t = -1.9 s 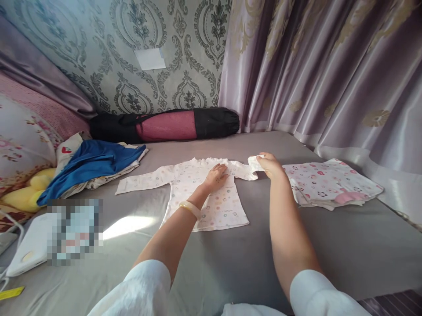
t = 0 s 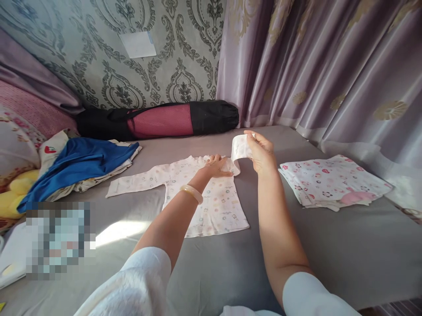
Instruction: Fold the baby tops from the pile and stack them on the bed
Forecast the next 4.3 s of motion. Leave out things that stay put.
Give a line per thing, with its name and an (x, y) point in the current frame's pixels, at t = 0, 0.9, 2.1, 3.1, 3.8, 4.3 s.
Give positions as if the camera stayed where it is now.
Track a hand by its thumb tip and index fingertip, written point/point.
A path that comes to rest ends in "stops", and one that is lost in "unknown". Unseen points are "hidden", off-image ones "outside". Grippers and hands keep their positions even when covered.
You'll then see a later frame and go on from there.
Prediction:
left hand: (233, 175)/(228, 160) (182, 171)/(183, 165) (180, 172)/(184, 166) (179, 174)/(184, 168) stops
right hand: (246, 132)/(244, 132) (203, 149)/(204, 153) (185, 173)/(183, 169) (213, 167)/(220, 159) (210, 163)/(216, 155) (210, 163)/(216, 155)

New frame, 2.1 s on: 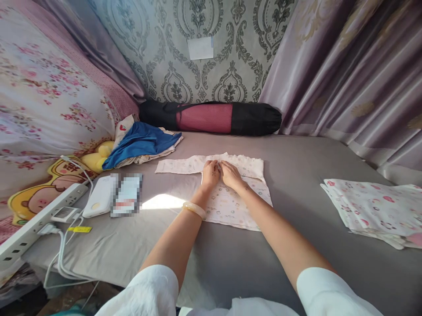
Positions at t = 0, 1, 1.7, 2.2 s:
right hand: (220, 168)/(218, 164) (247, 168)/(254, 162) (245, 163)/(251, 157) (244, 163)/(250, 157)

